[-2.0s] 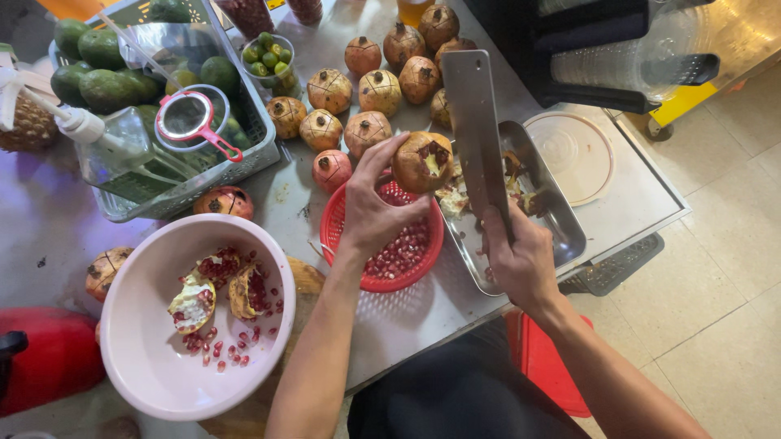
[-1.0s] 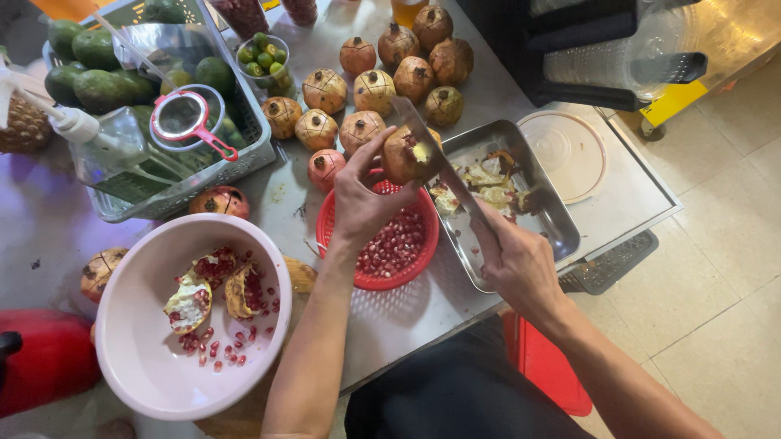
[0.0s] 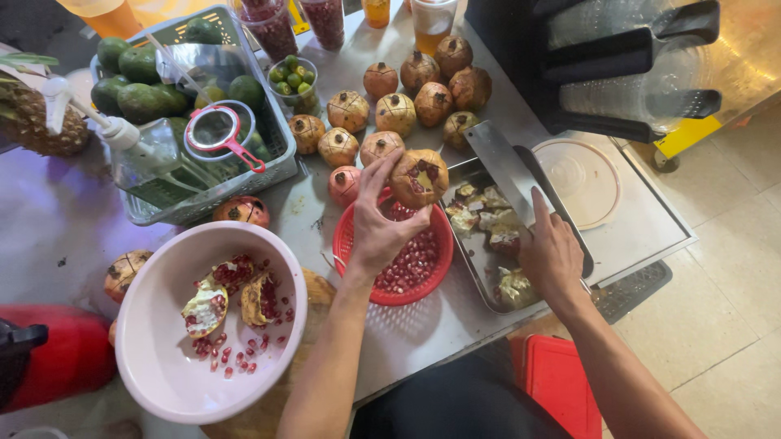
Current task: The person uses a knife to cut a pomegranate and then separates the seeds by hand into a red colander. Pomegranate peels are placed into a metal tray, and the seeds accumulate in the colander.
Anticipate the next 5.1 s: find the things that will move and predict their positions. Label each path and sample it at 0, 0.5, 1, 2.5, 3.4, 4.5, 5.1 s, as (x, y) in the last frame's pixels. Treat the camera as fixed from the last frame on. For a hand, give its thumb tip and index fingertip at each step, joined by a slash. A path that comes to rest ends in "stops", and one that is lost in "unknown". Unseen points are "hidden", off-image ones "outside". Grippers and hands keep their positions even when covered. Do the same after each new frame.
pomegranate: (420, 178) (414, 202) (379, 225) (354, 237) (359, 233) stops
left hand: (430, 210)/(399, 148) (427, 233)/(392, 179) (353, 202)/(367, 204) (313, 212)/(344, 215) (323, 213)/(348, 207) (325, 221)/(352, 213) (358, 229)/(357, 236)
right hand: (523, 227)/(538, 186) (459, 198)/(449, 174) (368, 220)/(375, 203) (366, 219)/(369, 213) (412, 211)/(397, 208) (428, 193)/(410, 197) (368, 230)/(375, 219)

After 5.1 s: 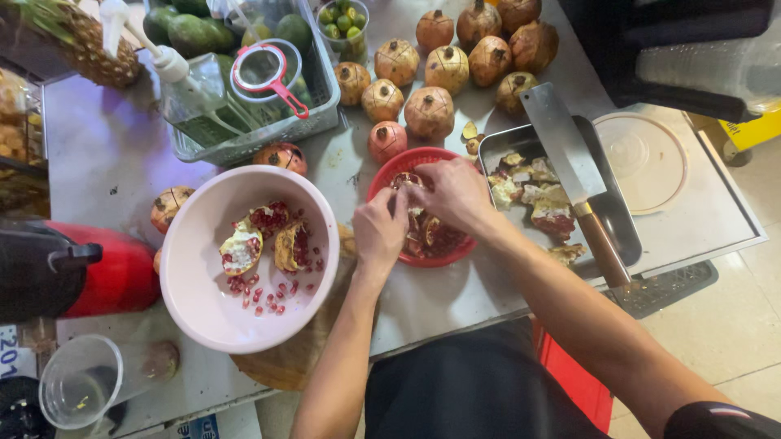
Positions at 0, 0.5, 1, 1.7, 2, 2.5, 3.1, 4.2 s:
pomegranate: (409, 191) (398, 191) (423, 184) (427, 199) (427, 182) (422, 184) (427, 192) (375, 185)
left hand: (404, 187)/(401, 195) (389, 169)/(385, 170) (390, 164)/(425, 169) (390, 162)/(439, 184) (425, 184)/(423, 173) (404, 164)/(420, 182) (402, 168)/(419, 183) (331, 171)/(376, 161)
right hand: (412, 189)/(421, 179) (400, 195)/(409, 175) (430, 186)/(429, 159) (442, 211)/(433, 172) (453, 172)/(439, 168) (431, 197)/(442, 154) (427, 185)/(426, 173) (455, 173)/(446, 160)

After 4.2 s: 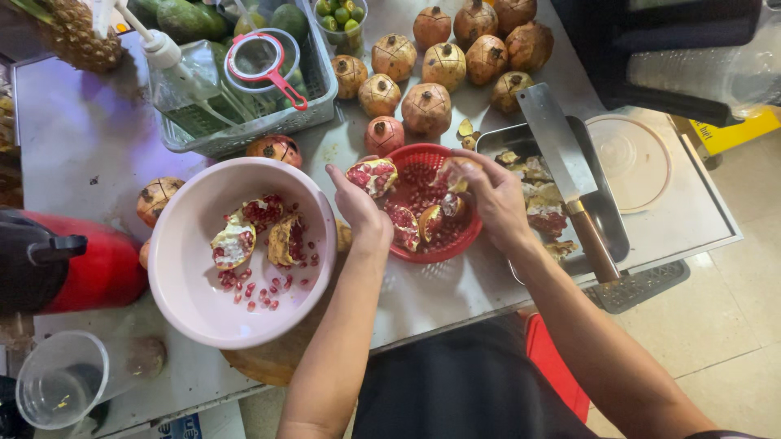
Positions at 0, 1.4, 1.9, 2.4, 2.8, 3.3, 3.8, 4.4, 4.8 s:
pomegranate: (373, 178) (419, 182) (417, 179) (434, 183) (440, 187) (440, 188) (438, 181) (427, 174) (431, 177)
left hand: (329, 164)/(374, 154) (396, 156)/(412, 167) (391, 151)/(410, 165) (425, 168)/(428, 169) (421, 175)/(429, 170) (417, 180)/(425, 171) (413, 175)/(422, 170) (428, 182)/(427, 171) (419, 182)/(423, 172)
right hand: (456, 167)/(445, 153) (427, 151)/(423, 169) (440, 149)/(433, 158) (442, 170)/(440, 157) (453, 167)/(439, 165) (456, 166)/(441, 168) (468, 155)/(453, 151) (442, 171)/(440, 158) (450, 164)/(439, 154)

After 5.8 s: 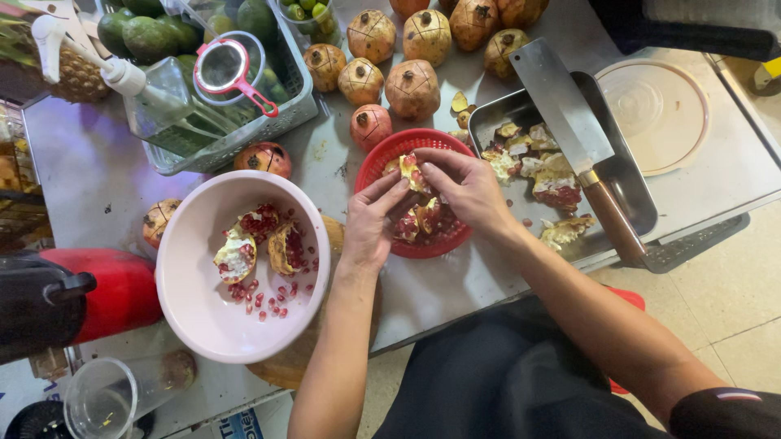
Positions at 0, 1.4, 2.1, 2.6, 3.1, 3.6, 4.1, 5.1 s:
pomegranate: (414, 172) (404, 181) (397, 178) (412, 182) (403, 179) (416, 177) (403, 177) (421, 183)
left hand: (402, 186)/(406, 169) (389, 178)/(396, 167) (379, 176)/(386, 164) (399, 178)/(409, 168) (382, 172)/(394, 160) (404, 168)/(408, 154) (387, 168)/(389, 157) (407, 176)/(408, 164)
right hand: (423, 167)/(414, 152) (422, 177)/(420, 164) (426, 172)/(421, 165) (426, 170)/(425, 162) (429, 172)/(423, 164) (428, 169)/(421, 168) (450, 159)/(447, 147) (450, 177)/(444, 162)

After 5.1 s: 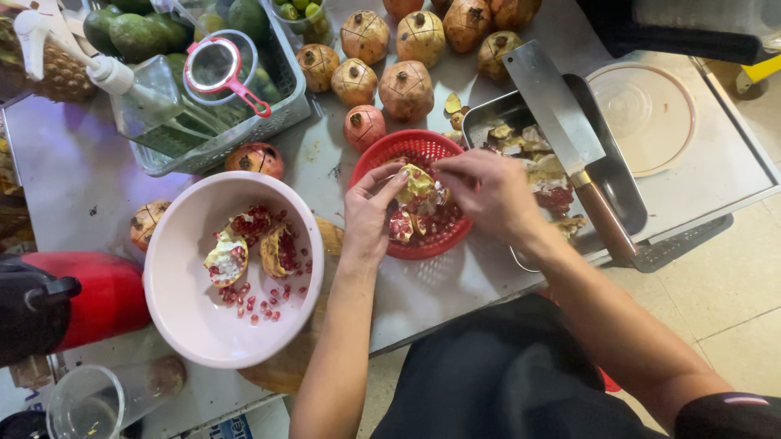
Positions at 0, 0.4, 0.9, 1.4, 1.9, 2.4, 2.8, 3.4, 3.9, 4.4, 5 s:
pomegranate: (415, 184) (398, 190) (408, 178) (421, 164) (417, 170) (410, 172) (402, 184) (402, 185) (403, 182) (408, 192) (406, 180)
left hand: (402, 177)/(402, 166) (388, 186)/(387, 175) (399, 168)/(396, 154) (419, 189)/(412, 162) (412, 191)/(420, 175) (421, 194)/(406, 167) (420, 199)/(397, 164) (422, 195)/(400, 161) (419, 195)/(399, 164) (424, 212)/(410, 180) (420, 193)/(400, 161)
right hand: (444, 178)/(438, 163) (415, 183)/(415, 173) (417, 185)/(413, 184) (422, 177)/(410, 173) (423, 170)/(417, 181) (422, 179)/(424, 167) (422, 176)/(418, 167) (423, 178)/(416, 164) (429, 175)/(424, 163) (427, 178)/(418, 167) (422, 177)/(417, 164)

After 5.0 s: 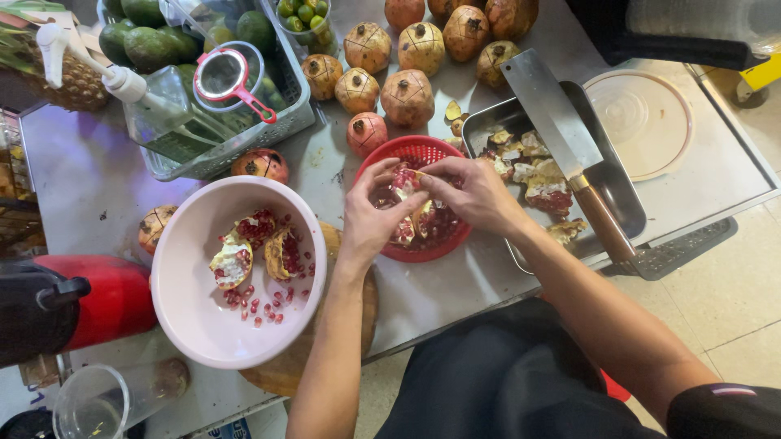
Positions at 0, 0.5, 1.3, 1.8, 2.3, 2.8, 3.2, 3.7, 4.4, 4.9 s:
pomegranate: (408, 184) (420, 183) (420, 189) (413, 184) (401, 173) (394, 155) (405, 157) (386, 155) (372, 162) (408, 167)
left hand: (421, 197)/(402, 165) (419, 201)/(410, 167) (422, 208)/(418, 176) (414, 203)/(408, 171) (396, 184)/(388, 162) (366, 161)/(382, 158) (378, 160)/(390, 156) (363, 161)/(369, 157) (347, 167)/(354, 165) (383, 178)/(387, 156)
right hand: (423, 181)/(418, 168) (432, 176)/(420, 180) (434, 168)/(428, 159) (431, 183)/(425, 164) (432, 180)/(429, 171) (428, 167)/(427, 158) (428, 165)/(424, 154) (422, 187)/(416, 180) (407, 200)/(410, 199) (500, 164)/(497, 147)

